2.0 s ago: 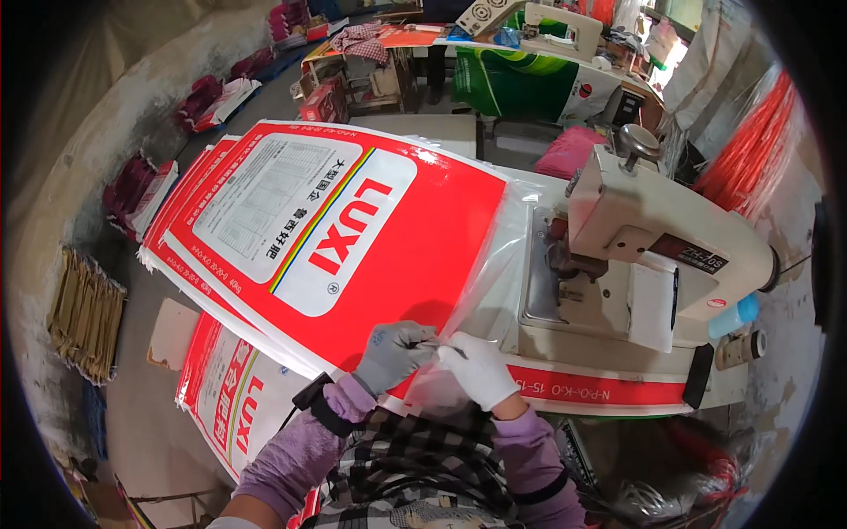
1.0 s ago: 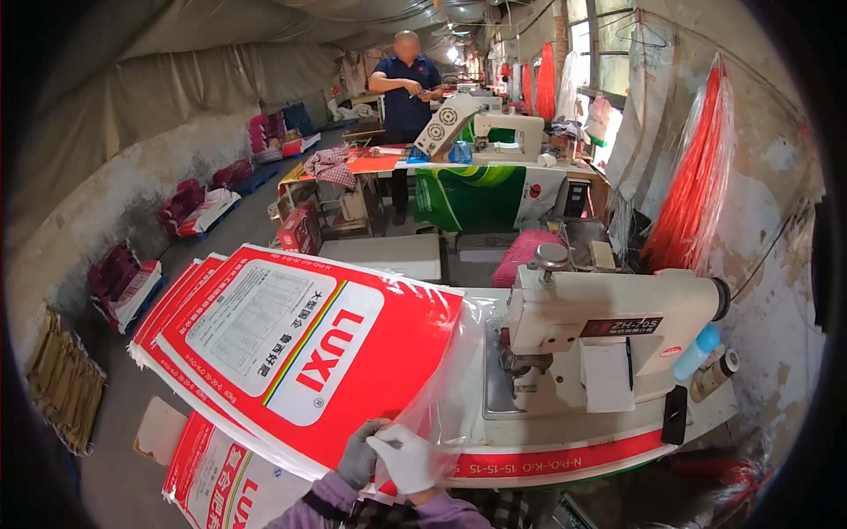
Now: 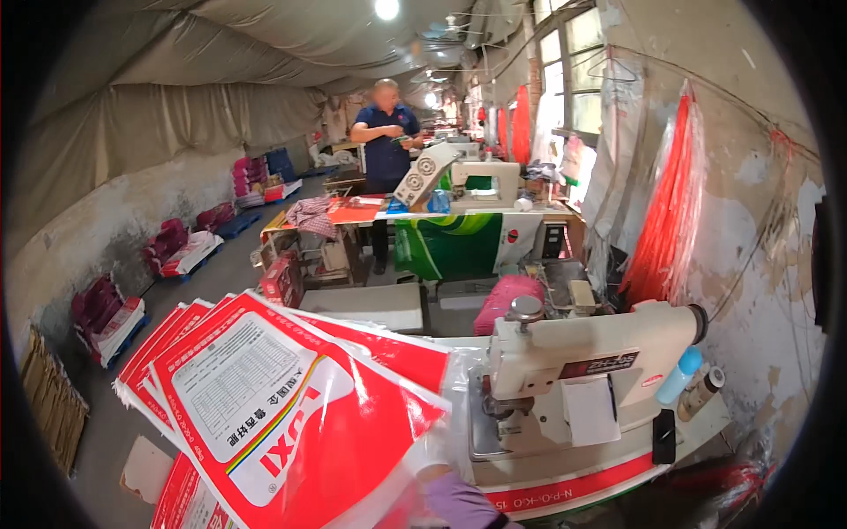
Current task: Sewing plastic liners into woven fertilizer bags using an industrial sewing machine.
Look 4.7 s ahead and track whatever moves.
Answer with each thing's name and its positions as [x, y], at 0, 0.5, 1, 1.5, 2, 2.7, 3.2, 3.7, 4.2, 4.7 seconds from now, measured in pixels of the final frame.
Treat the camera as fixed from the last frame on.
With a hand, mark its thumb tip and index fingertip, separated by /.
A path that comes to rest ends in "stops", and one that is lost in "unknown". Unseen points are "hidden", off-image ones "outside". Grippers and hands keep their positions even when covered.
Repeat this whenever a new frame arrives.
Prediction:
red and white LUXI fertilizer bag with liner: [285, 417] [285, 419] [276, 420] [257, 443] [351, 440] [380, 469] [377, 383] [343, 412] [347, 405] [368, 440]
left hand: outside outside outside [111, 418]/[115, 410] [467, 391]/[481, 385] [466, 405]/[473, 402] [411, 451]/[426, 442] [436, 522]/[444, 519] [486, 513]/[493, 498] outside
right hand: [397, 445]/[407, 432] [472, 419]/[492, 408] [453, 417]/[456, 418] [330, 523]/[321, 516] outside outside [489, 484]/[487, 470] [441, 507]/[440, 497] [467, 525]/[457, 516] [471, 521]/[472, 506]

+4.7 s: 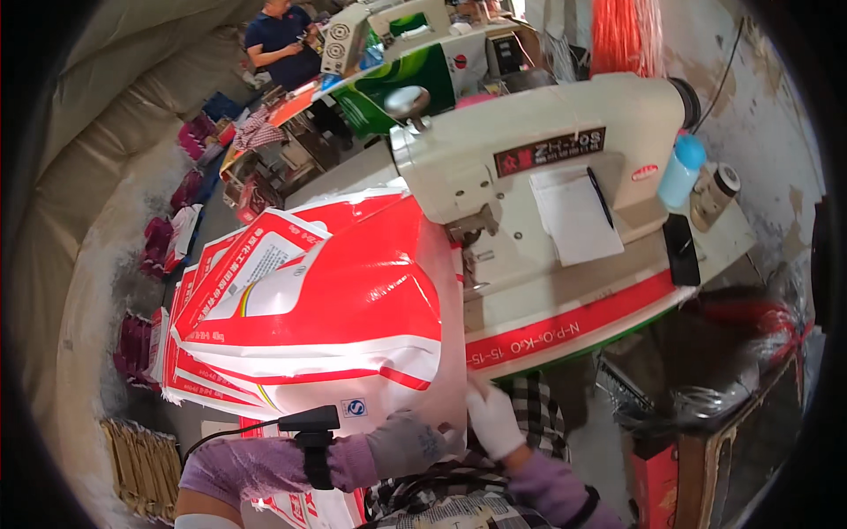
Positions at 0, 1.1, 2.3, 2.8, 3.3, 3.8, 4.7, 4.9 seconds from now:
red and white LUXI fertilizer bag with liner: [331, 324] [330, 291] [336, 291] [298, 277] [279, 317] [309, 331] [312, 292] [287, 292]
left hand: [437, 451]/[446, 437] [431, 419]/[440, 405] [458, 471]/[457, 475] [234, 189]/[234, 191] [193, 351]/[189, 337] [403, 298]/[401, 282] [366, 451]/[345, 408] [265, 398]/[255, 368]
right hand: [468, 389]/[469, 368] [460, 337]/[459, 326] [450, 299]/[455, 304] [480, 342]/[472, 331] [422, 443]/[412, 427] [440, 445]/[436, 440] [470, 410]/[473, 406] [446, 389]/[445, 377]

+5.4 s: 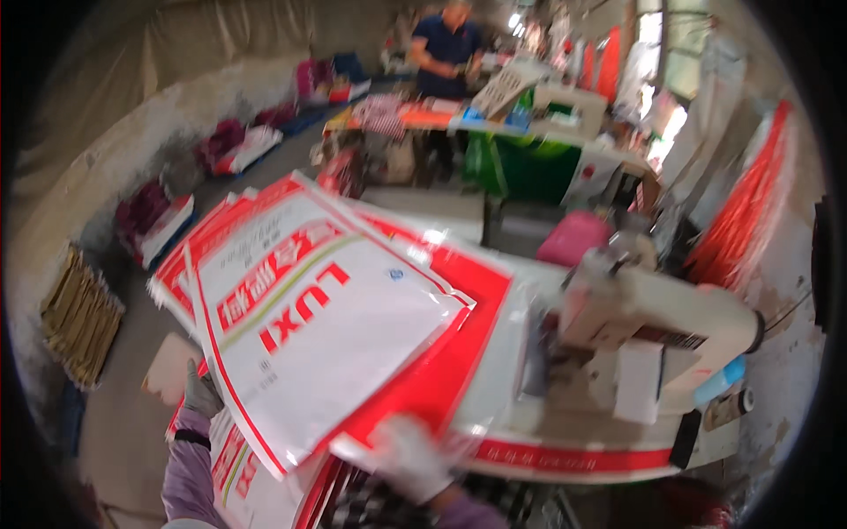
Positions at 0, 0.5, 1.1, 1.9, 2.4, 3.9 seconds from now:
red and white LUXI fertilizer bag with liner: [311, 311] [163, 425] [249, 446] stops
red and white LUXI fertilizer bag with liner: [443, 337] [443, 337] [443, 337] [343, 309] stops
left hand: [206, 358]/[226, 357] [188, 528]/outside [206, 515]/[205, 510] [443, 420]/[447, 410] [399, 397]/[409, 393] [400, 426]/[391, 440]
right hand: [374, 446]/[377, 424] [265, 499]/[256, 495] [326, 475]/[325, 470] [442, 426]/[441, 422] [442, 413]/[440, 424] [398, 466]/[391, 457]

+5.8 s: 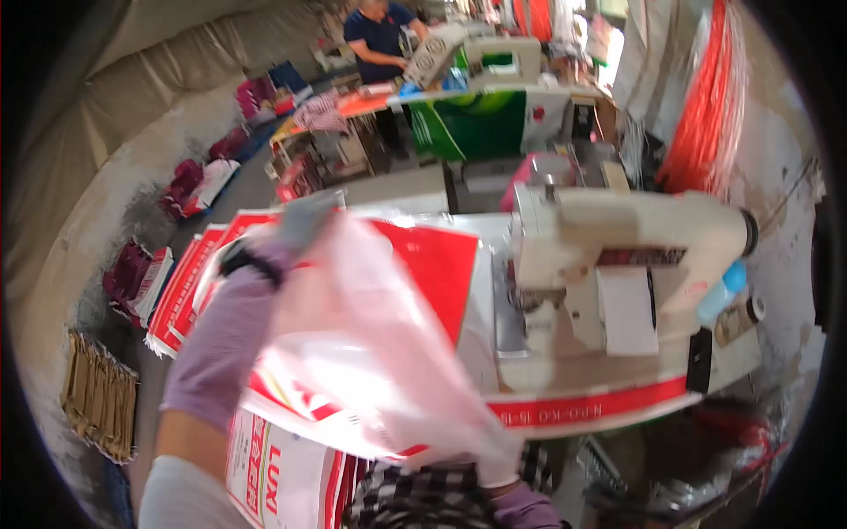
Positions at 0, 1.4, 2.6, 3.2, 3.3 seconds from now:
red and white LUXI fertilizer bag with liner: [337, 344] [365, 320] [385, 312] [367, 338] [364, 330]
left hand: [336, 219]/[345, 205] [417, 485]/[430, 480] [437, 470]/[446, 459] [422, 445]/[422, 445] [433, 454]/[437, 452]
right hand: [475, 440]/[474, 421] [409, 440]/[403, 423] [500, 381]/[500, 378] [491, 433]/[493, 413] [490, 442]/[487, 426]

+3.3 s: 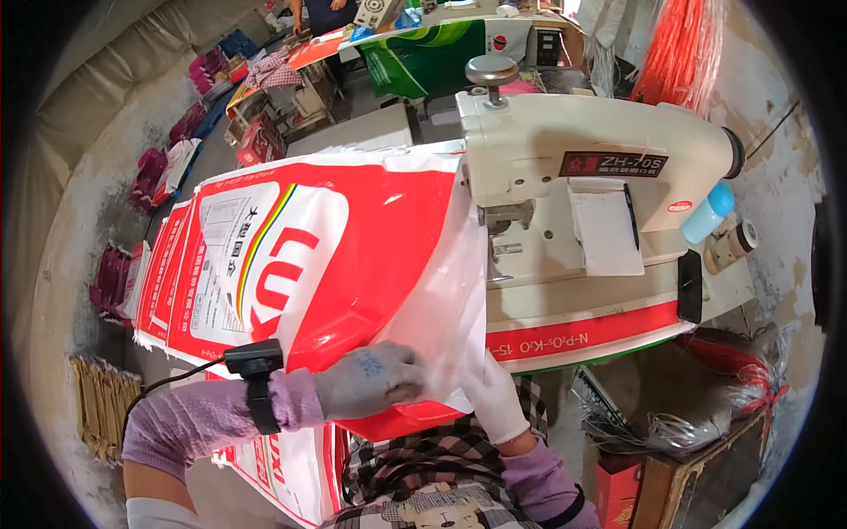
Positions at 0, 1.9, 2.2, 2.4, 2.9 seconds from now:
red and white LUXI fertilizer bag with liner: [311, 271] [301, 268] [249, 182] [263, 267] [293, 273]
left hand: [405, 395]/[410, 393] [170, 255]/[174, 261] [93, 162]/[109, 153] [122, 295]/[125, 295] [423, 250]/[418, 228]
right hand: [465, 375]/[460, 357] [440, 337]/[455, 333] [437, 308]/[452, 312] [447, 385]/[461, 369] [407, 440]/[406, 434]

